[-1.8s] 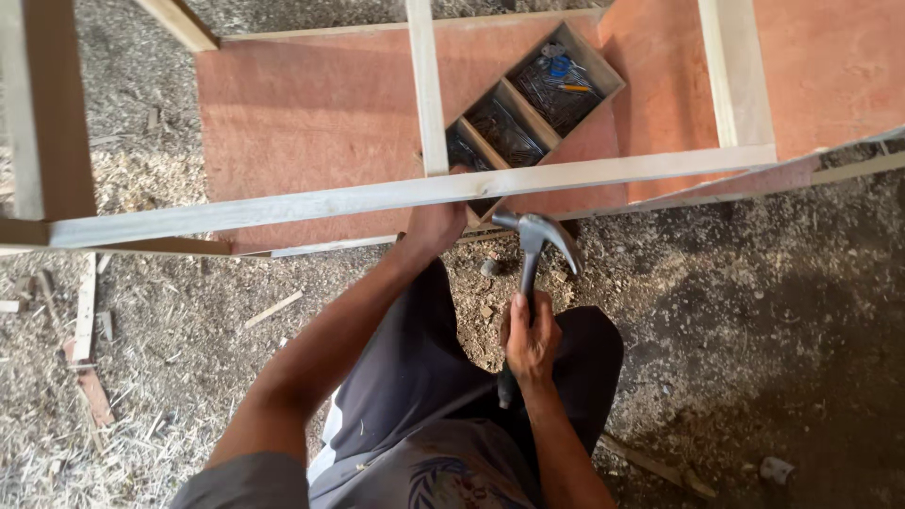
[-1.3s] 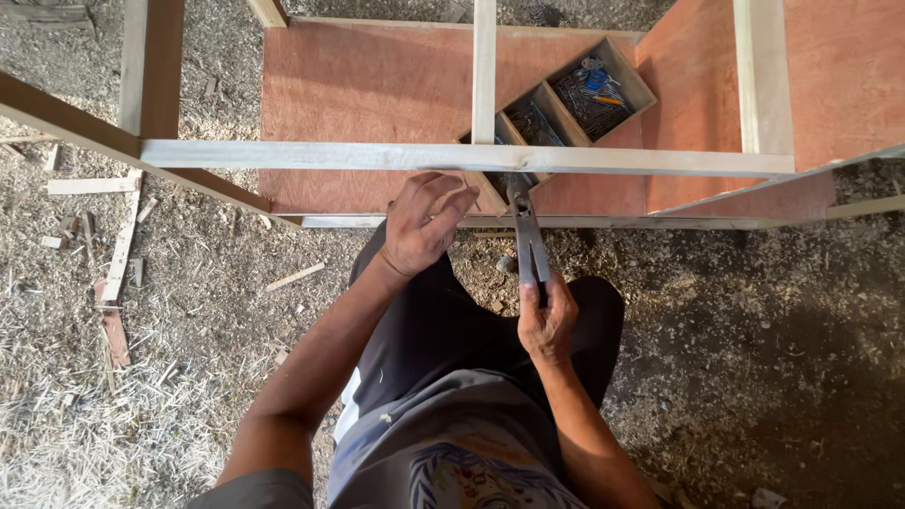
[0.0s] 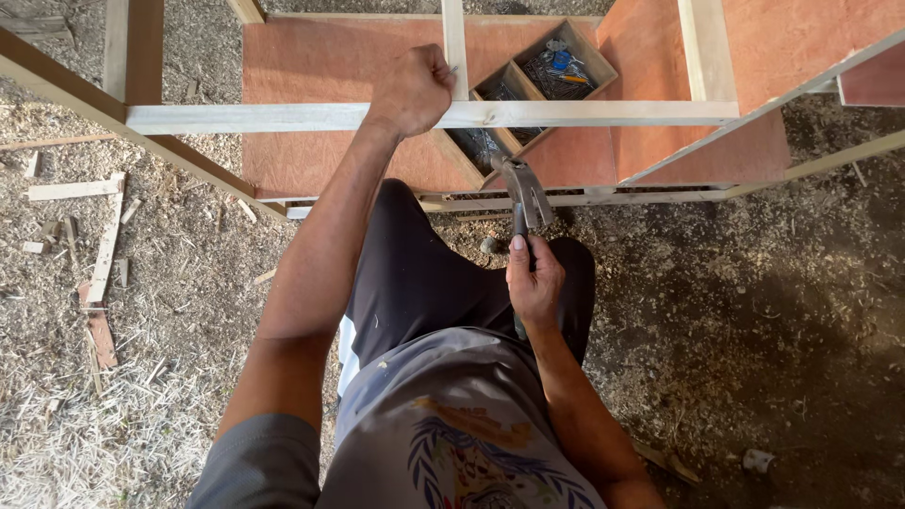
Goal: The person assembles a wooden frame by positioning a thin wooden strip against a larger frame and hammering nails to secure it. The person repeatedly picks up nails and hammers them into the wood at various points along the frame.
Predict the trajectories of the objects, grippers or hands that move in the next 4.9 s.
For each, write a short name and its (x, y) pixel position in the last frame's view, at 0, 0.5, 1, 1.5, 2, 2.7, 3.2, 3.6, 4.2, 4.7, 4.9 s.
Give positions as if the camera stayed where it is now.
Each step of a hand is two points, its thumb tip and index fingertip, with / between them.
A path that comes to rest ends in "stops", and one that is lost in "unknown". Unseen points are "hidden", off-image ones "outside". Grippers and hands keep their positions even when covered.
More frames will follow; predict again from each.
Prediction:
claw hammer with black grip: (523, 219) (516, 218) (497, 235) (506, 245) (497, 275) (514, 268) (489, 216) (505, 265) (484, 214) (485, 238) (500, 250)
left hand: (446, 81)/(441, 87) (447, 79)/(441, 85) (452, 147)/(462, 132) (452, 160)/(465, 138) (448, 160)/(463, 137) (446, 161)/(463, 134) (446, 153)/(463, 132) (460, 150)/(461, 122) (464, 135)/(465, 127) (452, 138)/(462, 126) (424, 70)/(413, 63)
right hand: (517, 240)/(508, 249) (514, 241)/(511, 242) (505, 243)/(512, 241) (514, 248)/(513, 248) (504, 282)/(515, 250) (521, 260)/(518, 240) (502, 238)/(503, 224) (516, 269)/(513, 247) (495, 233)/(499, 221) (496, 243)/(502, 229) (508, 257)/(506, 240)

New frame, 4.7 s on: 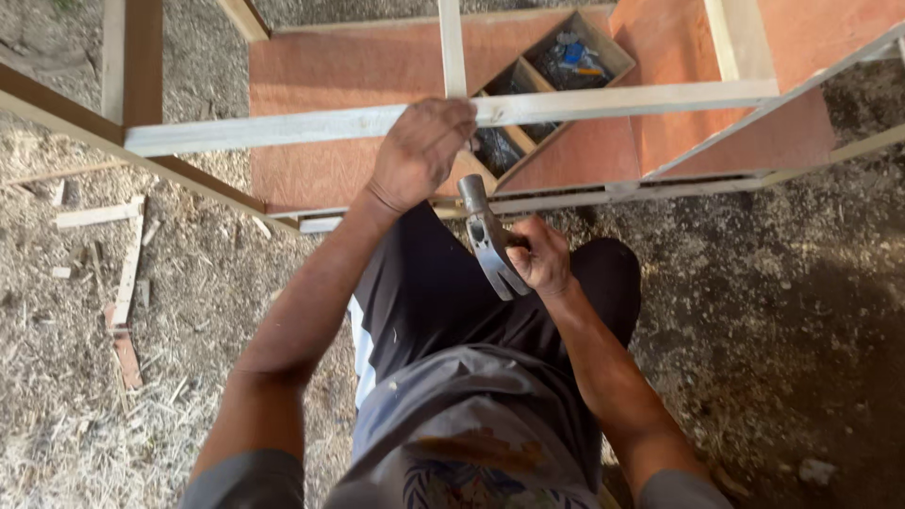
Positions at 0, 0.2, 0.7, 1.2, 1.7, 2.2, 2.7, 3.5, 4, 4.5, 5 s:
claw hammer with black grip: (501, 242) (517, 255) (497, 217) (510, 254) (520, 277) (500, 204) (505, 252) (536, 279) (503, 204) (521, 265) (506, 207)
left hand: (459, 139)/(469, 125) (427, 70)/(415, 64) (464, 80)/(436, 96) (471, 86)/(447, 95) (468, 92)/(458, 84) (469, 90)/(450, 87) (470, 90)/(447, 87) (470, 95)/(457, 91) (469, 92)/(450, 93) (466, 87)/(450, 88) (464, 93)/(446, 100)
right hand: (512, 247)/(518, 232) (525, 261)/(522, 244) (509, 235)/(512, 226) (520, 254)/(521, 239) (515, 259)/(516, 235) (511, 231)/(510, 212) (515, 249)/(523, 223) (522, 249)/(530, 218) (512, 222)/(524, 198) (515, 236)/(523, 205) (507, 224)/(522, 209)

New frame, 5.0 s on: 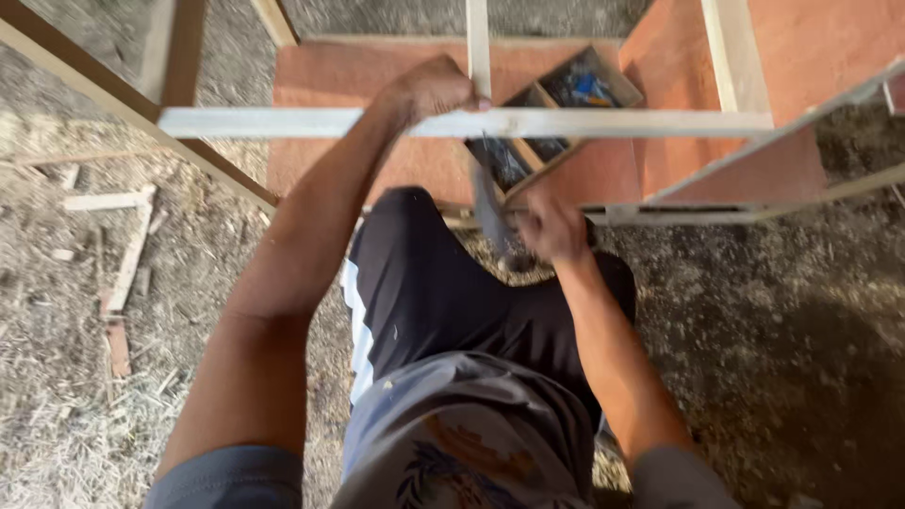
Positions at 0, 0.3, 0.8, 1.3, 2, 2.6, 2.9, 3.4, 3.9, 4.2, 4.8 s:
claw hammer with black grip: (515, 218) (534, 273) (516, 209) (523, 239) (533, 287) (517, 204) (513, 200) (526, 255) (536, 283) (528, 275) (506, 189)
left hand: (483, 107)/(465, 112) (487, 106)/(465, 106) (483, 105)/(478, 110) (490, 86)/(473, 88) (495, 47)/(493, 50) (496, 35)/(496, 45) stops
right hand: (516, 233)/(530, 221) (533, 259)/(538, 220) (530, 223)/(537, 218) (524, 237)/(534, 228) (528, 265)/(539, 232) (525, 224)/(536, 202) (519, 222)/(527, 199) (531, 248)/(538, 213) (537, 248)/(539, 224) (531, 262)/(535, 222) (517, 211)/(529, 198)

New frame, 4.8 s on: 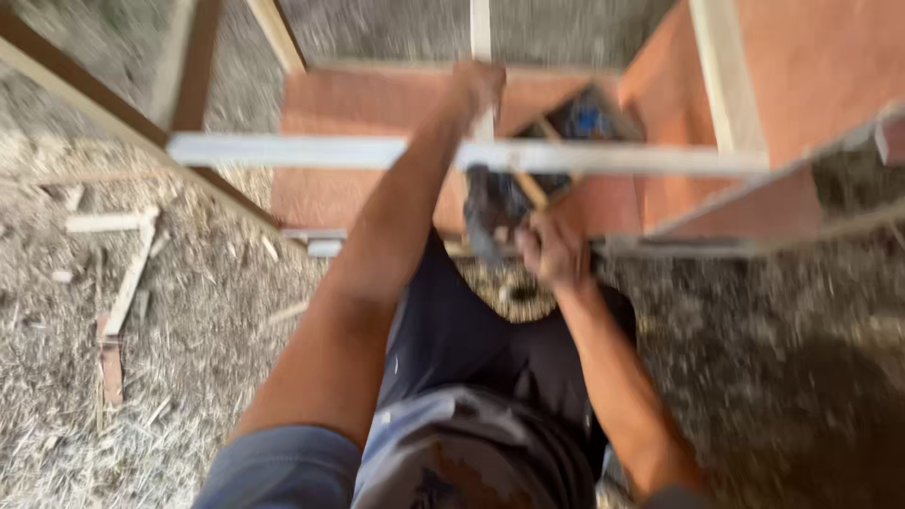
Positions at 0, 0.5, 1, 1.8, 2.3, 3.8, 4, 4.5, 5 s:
claw hammer with black grip: (512, 222) (527, 311) (517, 223) (536, 207) (533, 219) (533, 225) (533, 225) (533, 225) (523, 248)
left hand: (506, 73)/(509, 84) (507, 70)/(511, 82) (507, 71)/(511, 82) (493, 135)/(472, 129) (485, 127)/(471, 130) (559, 166)/(542, 163) (564, 156)/(538, 169) (554, 163)/(544, 167) (571, 184)/(556, 157)
right hand: (524, 246)/(534, 232) (528, 277)/(533, 248) (522, 246)/(533, 236) (526, 218)/(540, 226) (517, 213)/(543, 204) (580, 142)/(586, 156) (578, 143)/(586, 160) (586, 142)/(591, 154) (512, 237)/(512, 234)

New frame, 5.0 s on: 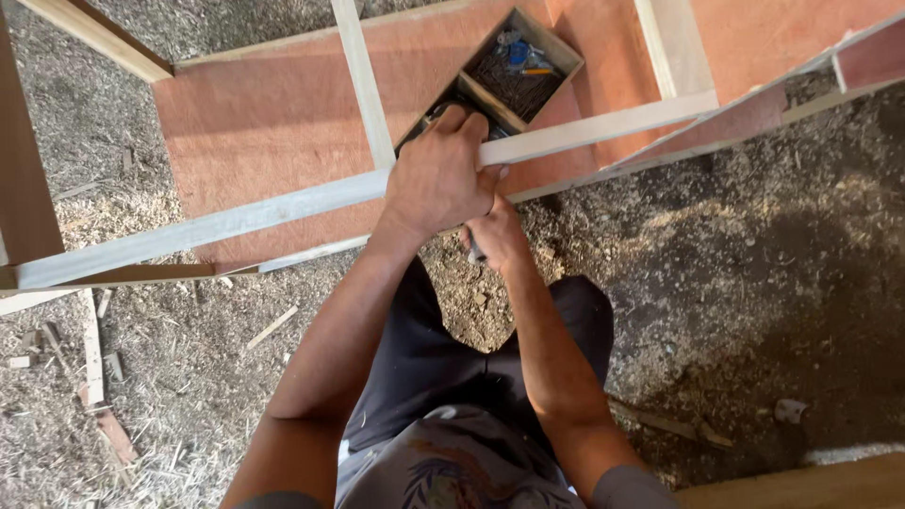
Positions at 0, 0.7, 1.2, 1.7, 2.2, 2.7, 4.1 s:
claw hammer with black grip: (472, 226) (472, 237) (474, 417) (84, 491) hidden hidden outside
left hand: (500, 168)/(477, 140) (498, 176)/(479, 149) (446, 311)/(384, 287) (14, 392)/outside unknown
right hand: (460, 212)/(459, 207) (465, 284)/(478, 280) outside outside/(216, 450) outside outside outside

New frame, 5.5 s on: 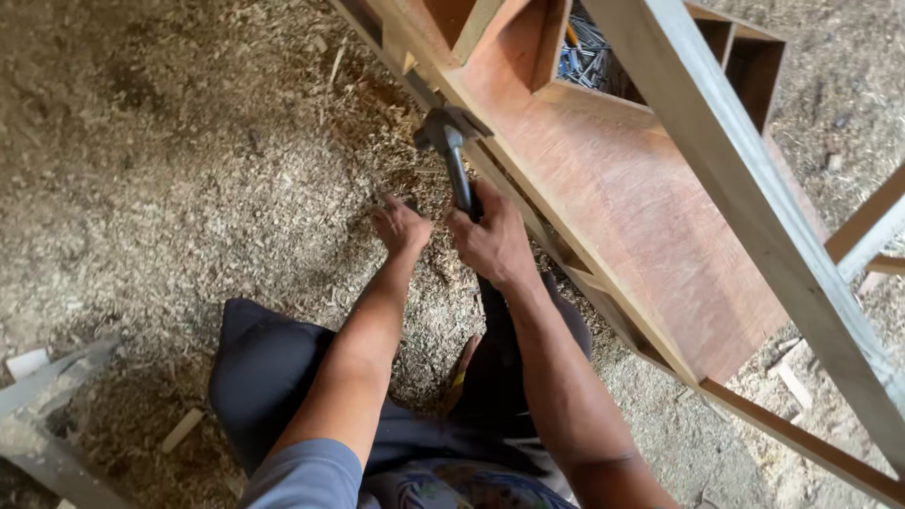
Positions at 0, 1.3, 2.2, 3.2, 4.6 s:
claw hammer with black grip: (470, 212) (540, 267) hidden hidden hidden
round spiky clump of nails: (387, 209) (346, 208) hidden hidden hidden
left hand: (435, 213)/(369, 178) (279, 105)/(389, 145) unknown
right hand: (458, 215)/(461, 216) (468, 237)/(482, 233) unknown

